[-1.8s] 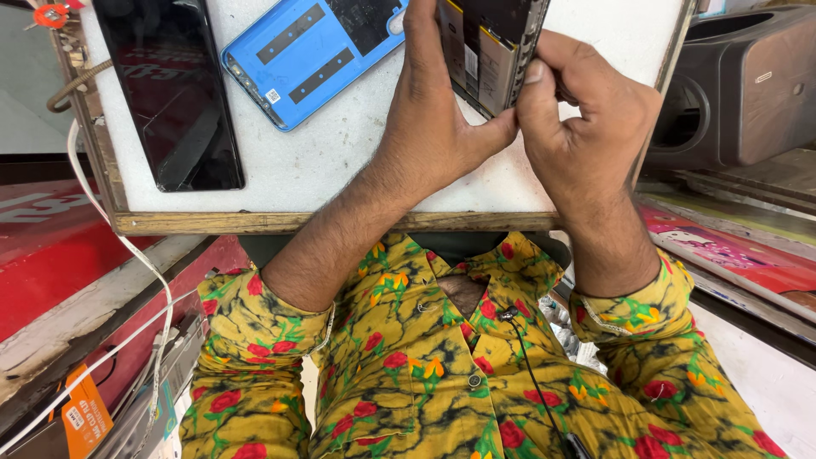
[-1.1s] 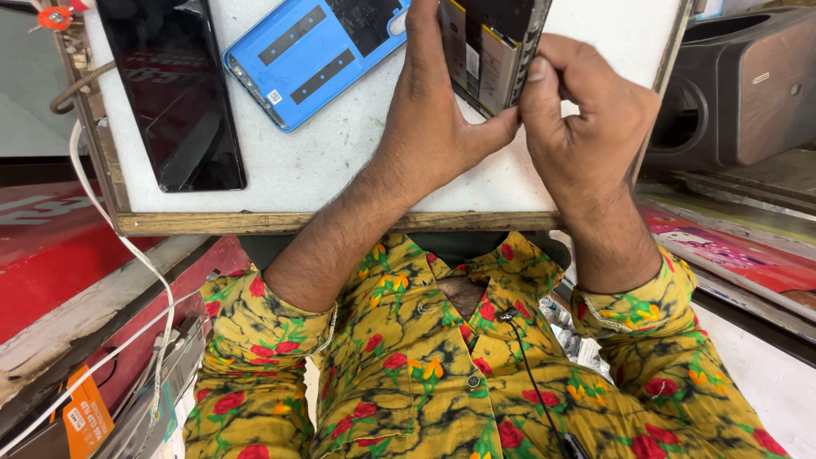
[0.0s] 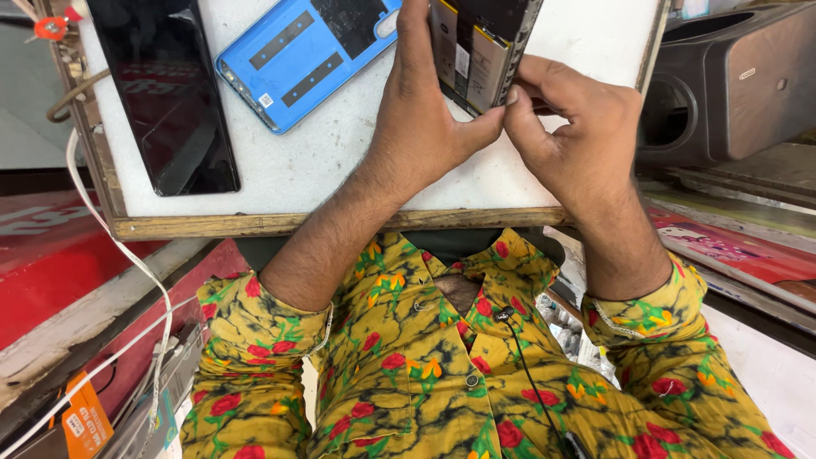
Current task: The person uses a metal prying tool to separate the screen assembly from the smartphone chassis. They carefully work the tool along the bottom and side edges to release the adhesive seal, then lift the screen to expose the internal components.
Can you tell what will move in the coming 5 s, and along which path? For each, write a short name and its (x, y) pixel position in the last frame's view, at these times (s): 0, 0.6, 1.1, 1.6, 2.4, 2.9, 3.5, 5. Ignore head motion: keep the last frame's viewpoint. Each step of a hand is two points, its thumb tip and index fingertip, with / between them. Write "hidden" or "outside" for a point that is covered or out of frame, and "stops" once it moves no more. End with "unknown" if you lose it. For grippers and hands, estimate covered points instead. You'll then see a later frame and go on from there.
opened black smartphone with loose screen: (482, 52) (470, 46) (460, 40) (438, 37) (442, 34) (441, 34) (451, 30) (432, 4)
left hand: (503, 107)/outside (499, 104)/outside (497, 57)/outside (474, 19)/outside (484, 16)/outside (486, 21)/outside (491, 21)/outside (486, 8)/outside
right hand: (523, 92)/(516, 66) (519, 61)/(507, 54) (508, 85)/(501, 60) (496, 80)/(484, 61) (505, 93)/(497, 68) (502, 79)/(494, 66) (508, 94)/(506, 66) (501, 91)/(498, 67)

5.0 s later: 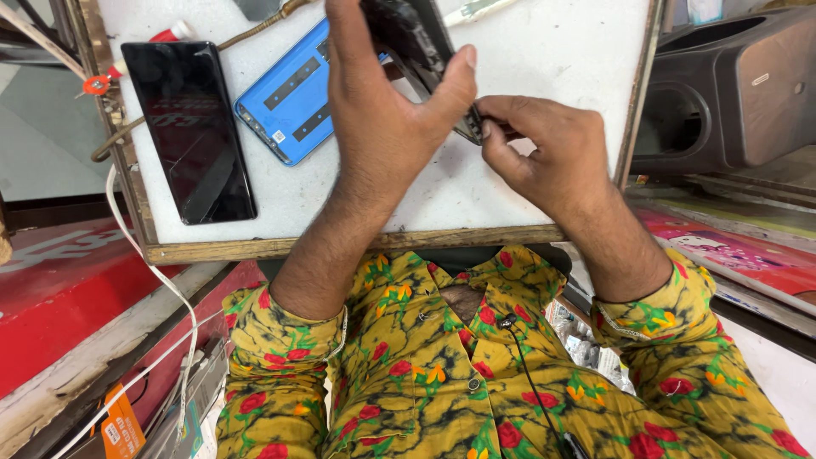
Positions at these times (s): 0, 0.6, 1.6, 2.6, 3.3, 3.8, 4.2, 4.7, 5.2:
opened black smartphone with loose screen: (418, 55) (426, 54) (428, 48) (435, 43) (430, 46) (426, 47) (431, 46) (427, 50) (421, 51)
left hand: (465, 57)/outside (475, 62)/outside (476, 63)/outside (478, 60)/outside (476, 64)/outside stops
right hand: (488, 124)/(484, 103) (492, 126)/(489, 107) (495, 129)/(491, 108) (499, 133)/(493, 109) (499, 137)/(493, 113) (498, 137)/(491, 112) (494, 131)/(490, 110) (492, 132)/(489, 112) (491, 141)/(487, 114)

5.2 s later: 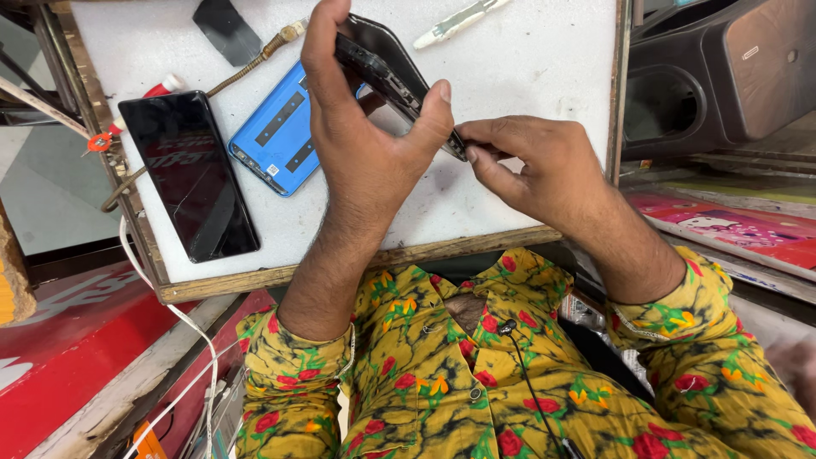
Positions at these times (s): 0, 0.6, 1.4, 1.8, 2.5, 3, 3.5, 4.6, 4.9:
left hand: (442, 92)/(343, 21) (437, 96)/(335, 16) (440, 88)/(342, 7) (443, 93)/(347, 15) (437, 97)/(337, 23) (437, 98)/(331, 25) (432, 91)/(328, 26) (428, 103)/(324, 29) (428, 104)/(328, 34)
right hand: (471, 155)/(464, 129) (463, 153)/(460, 132) (468, 147)/(463, 127) (470, 147)/(463, 127) (469, 149)/(464, 133) (476, 154)/(469, 133) (476, 155)/(467, 138) (471, 160)/(469, 148) (473, 165)/(476, 156)

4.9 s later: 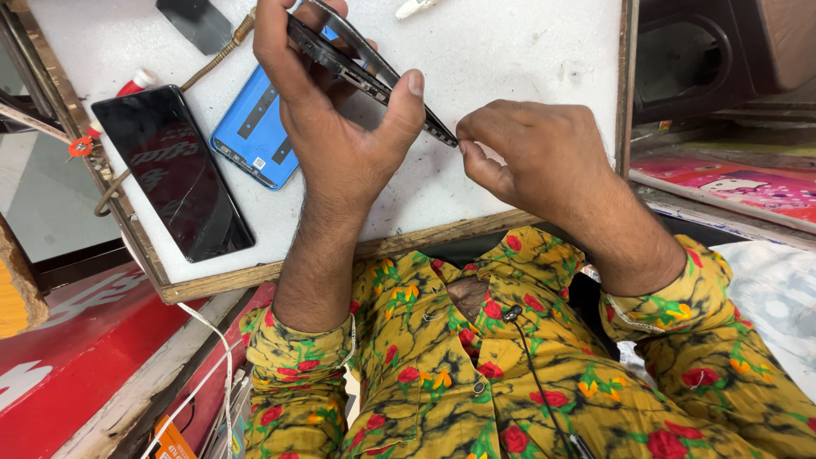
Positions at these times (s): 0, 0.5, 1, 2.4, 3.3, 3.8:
opened black smartphone with loose screen: (365, 69) (363, 70) (353, 69) (483, 79) (434, 119) (434, 119)
left hand: (409, 82)/(282, 11) (410, 83)/(282, 16) (404, 78)/(278, 15) (495, 151)/(403, 65) (387, 155)/(381, 136) (390, 155)/(385, 137)
right hand: (463, 145)/(467, 135) (468, 139)/(467, 132) (493, 121)/(501, 122) (538, 85)/(520, 58) (473, 98)/(475, 106) (476, 101)/(477, 99)

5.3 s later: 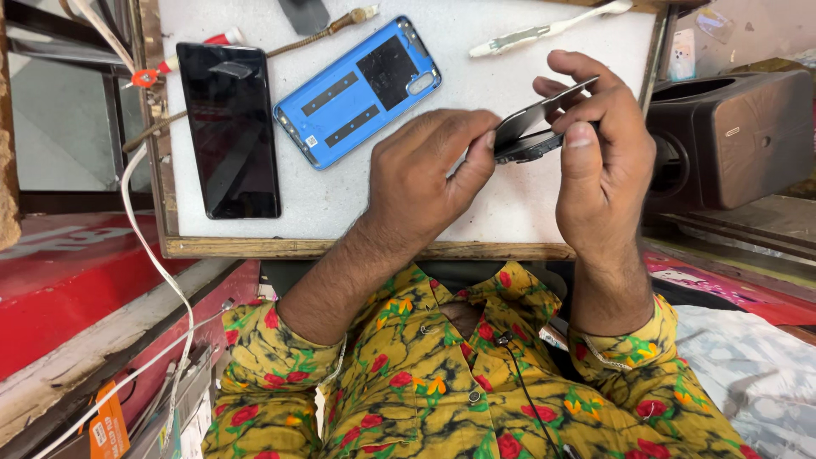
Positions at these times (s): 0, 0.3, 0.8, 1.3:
left hand: (483, 145)/(484, 128) (483, 153)/(483, 139) (467, 167)/(467, 148) (446, 157)/(452, 145)

